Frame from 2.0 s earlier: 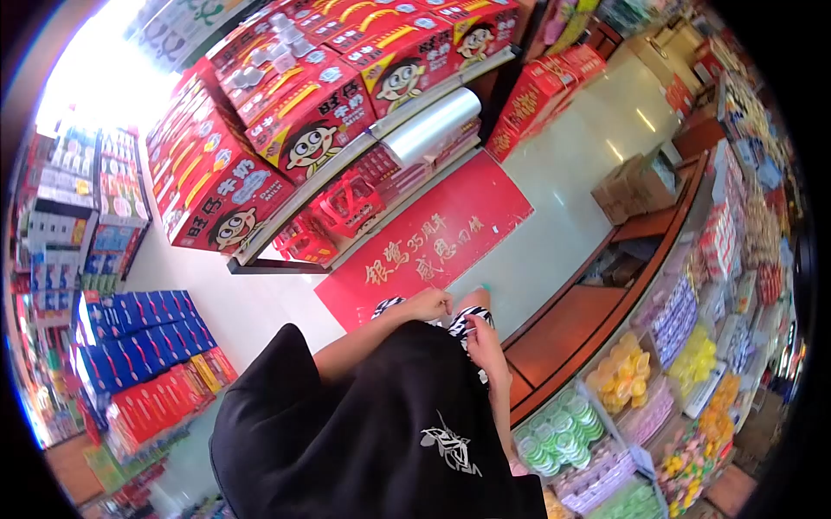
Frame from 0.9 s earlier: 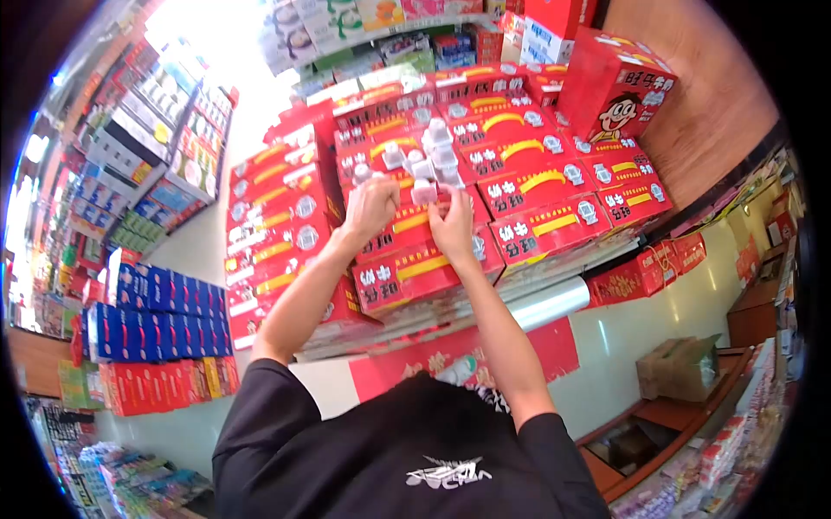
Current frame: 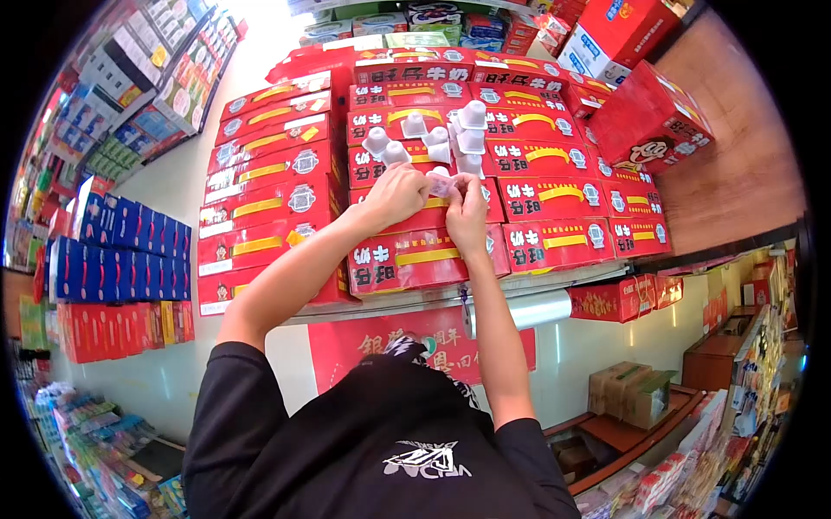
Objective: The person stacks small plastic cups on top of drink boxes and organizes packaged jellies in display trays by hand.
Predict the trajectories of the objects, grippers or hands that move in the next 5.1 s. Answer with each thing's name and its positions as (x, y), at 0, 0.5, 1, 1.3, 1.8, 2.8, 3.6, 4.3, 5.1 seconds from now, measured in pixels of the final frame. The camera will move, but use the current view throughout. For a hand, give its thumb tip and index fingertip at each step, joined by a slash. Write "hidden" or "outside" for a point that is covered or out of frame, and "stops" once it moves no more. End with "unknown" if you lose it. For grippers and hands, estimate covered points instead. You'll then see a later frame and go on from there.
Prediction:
small lilac jelly cup: (439, 183) (443, 189) (454, 192) (462, 199) (456, 257) (368, 437) (431, 511) outside outside
left hand: (420, 192)/(414, 195) (423, 205)/(420, 208) (433, 206)/(436, 195) (451, 229)/(467, 176) (443, 275)/(460, 252) (353, 440)/(376, 438) (421, 511)/(438, 511) outside outside
right hand: (453, 188)/(454, 181) (454, 188)/(460, 179) (464, 185)/(474, 186) (476, 186)/(487, 190) (458, 263)/(481, 248) (353, 443)/(376, 444) outside outside outside

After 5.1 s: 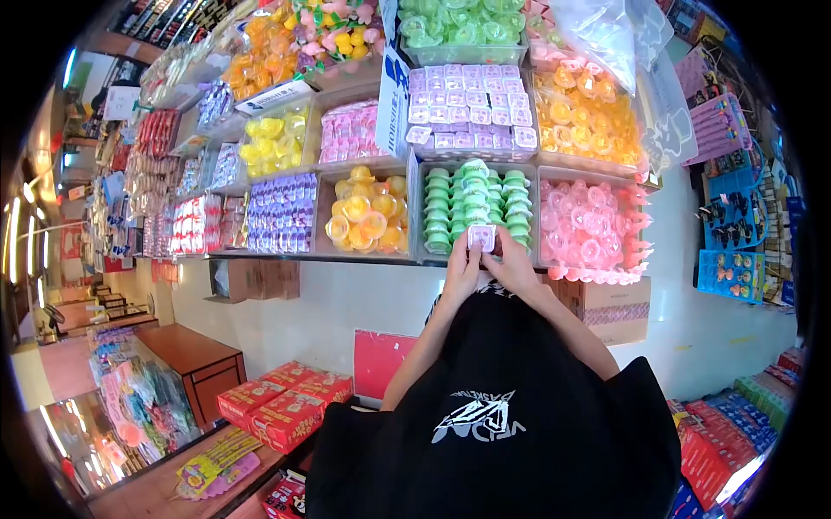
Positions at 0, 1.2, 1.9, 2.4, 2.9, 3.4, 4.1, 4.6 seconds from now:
small lilac jelly cup: (482, 237) (447, 138) (440, 134) stops
left hand: (478, 245)/(479, 232) (448, 141)/(451, 138) (453, 147)/(430, 140) (448, 146)/(417, 137) (450, 150)/(417, 137) (455, 156)/(419, 139) (470, 218)/(465, 198) (472, 255)/(476, 246)
right hand: (482, 252)/(487, 226) (457, 136)/(462, 135) (450, 135)/(455, 139) (449, 138)/(455, 143) (448, 138)/(453, 142) (446, 137)/(451, 144) (474, 222)/(473, 216) (474, 259)/(462, 251)

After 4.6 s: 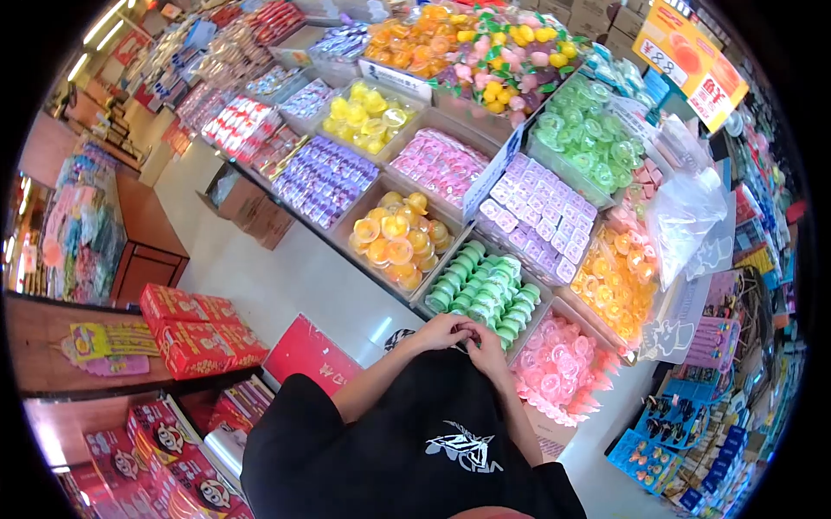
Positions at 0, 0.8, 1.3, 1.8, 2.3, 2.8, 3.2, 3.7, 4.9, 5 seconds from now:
left hand: (468, 334)/(474, 329) (387, 429)/(391, 420) (363, 483)/(364, 476) (258, 515)/(251, 506) outside outside outside outside stops
right hand: (467, 338)/(462, 326) (393, 439)/(382, 429) (363, 497)/(353, 485) (261, 514)/(255, 510) outside outside outside outside stops

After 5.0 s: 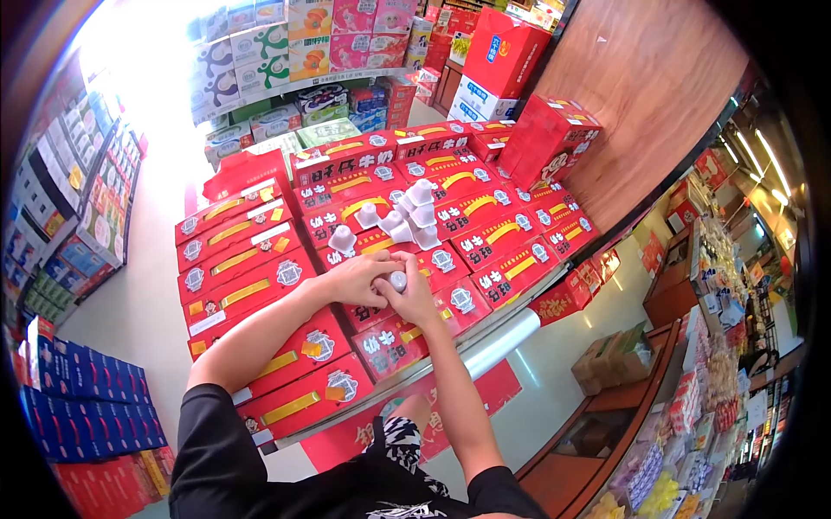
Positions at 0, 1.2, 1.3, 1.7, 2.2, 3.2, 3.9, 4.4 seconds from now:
left hand: (383, 301)/(404, 270) (386, 302)/(403, 276) (385, 301)/(404, 275) (385, 301)/(406, 274) (386, 298)/(406, 274) (386, 300)/(404, 276) (385, 306)/(403, 286) (390, 307)/(399, 289)
right hand: (375, 282)/(394, 254) (374, 285)/(396, 253) (374, 285)/(395, 252) (372, 285)/(397, 250) (375, 283)/(399, 250) (375, 285)/(397, 257) (385, 303)/(411, 280) (387, 307)/(410, 293)

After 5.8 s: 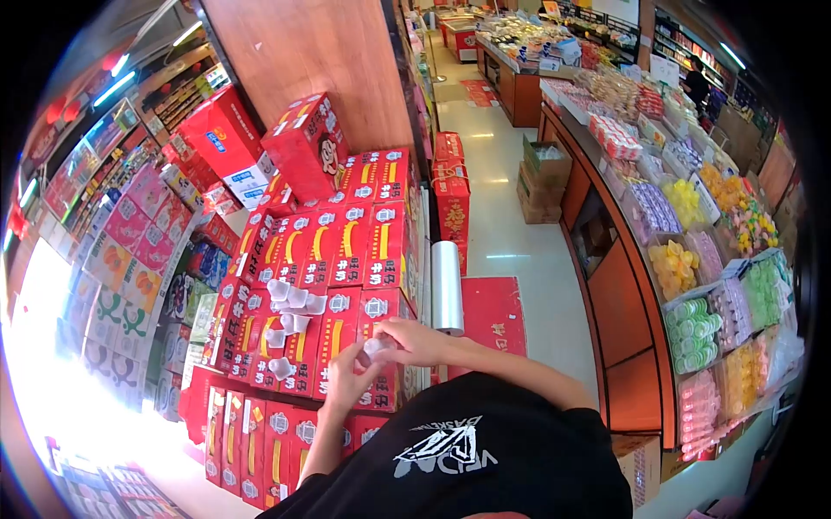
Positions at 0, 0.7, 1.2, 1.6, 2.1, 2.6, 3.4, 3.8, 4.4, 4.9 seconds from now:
small lilac jelly cup: (374, 348) (377, 346) (459, 318) (464, 328) (471, 334) (473, 341) (489, 351) (517, 342) (587, 302) (615, 270)
left hand: (381, 362)/(370, 346) (385, 359)/(373, 344) (459, 331)/(449, 316) (466, 341)/(459, 323) (470, 347)/(466, 325) (465, 354)/(467, 329) (488, 359)/(491, 337) (518, 355)/(512, 328) (589, 309)/(589, 292) (619, 270)/(620, 261)
right hand: (376, 360)/(378, 339) (385, 358)/(385, 338) (460, 327)/(460, 310) (467, 338)/(469, 318) (470, 344)/(474, 325) (473, 356)/(477, 332) (496, 363)/(486, 335) (522, 356)/(506, 326) (585, 318)/(589, 290) (605, 283)/(615, 265)

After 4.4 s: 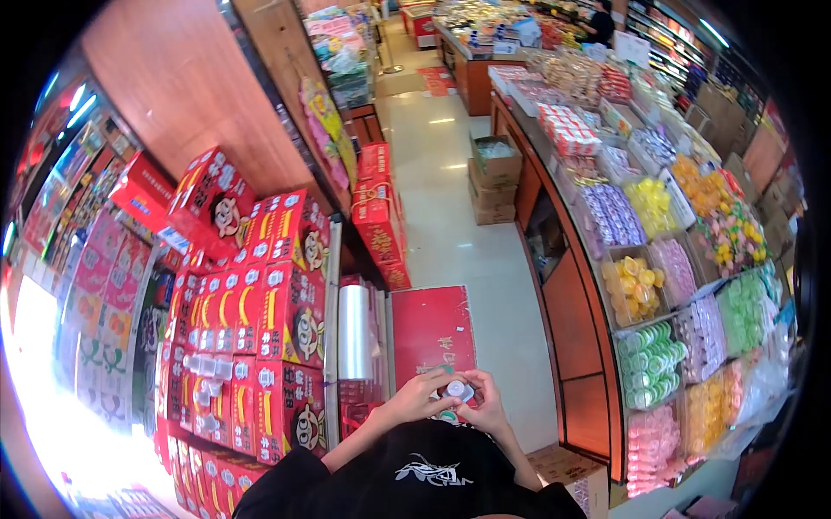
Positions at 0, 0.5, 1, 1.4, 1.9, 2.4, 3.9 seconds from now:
small lilac jelly cup: (457, 391) (503, 350) (484, 312) (531, 340) (619, 403) (641, 418) (677, 359)
left hand: (456, 401)/(461, 379) (500, 358)/(510, 342) (482, 318)/(489, 305) (529, 344)/(536, 334) (620, 407)/(625, 401) (642, 420)/(642, 416) (684, 348)/(678, 360)
right hand: (455, 406)/(465, 373) (490, 362)/(510, 339) (476, 324)/(493, 303) (519, 349)/(540, 335) (606, 406)/(625, 400) (633, 422)/(645, 416) (676, 363)/(677, 365)

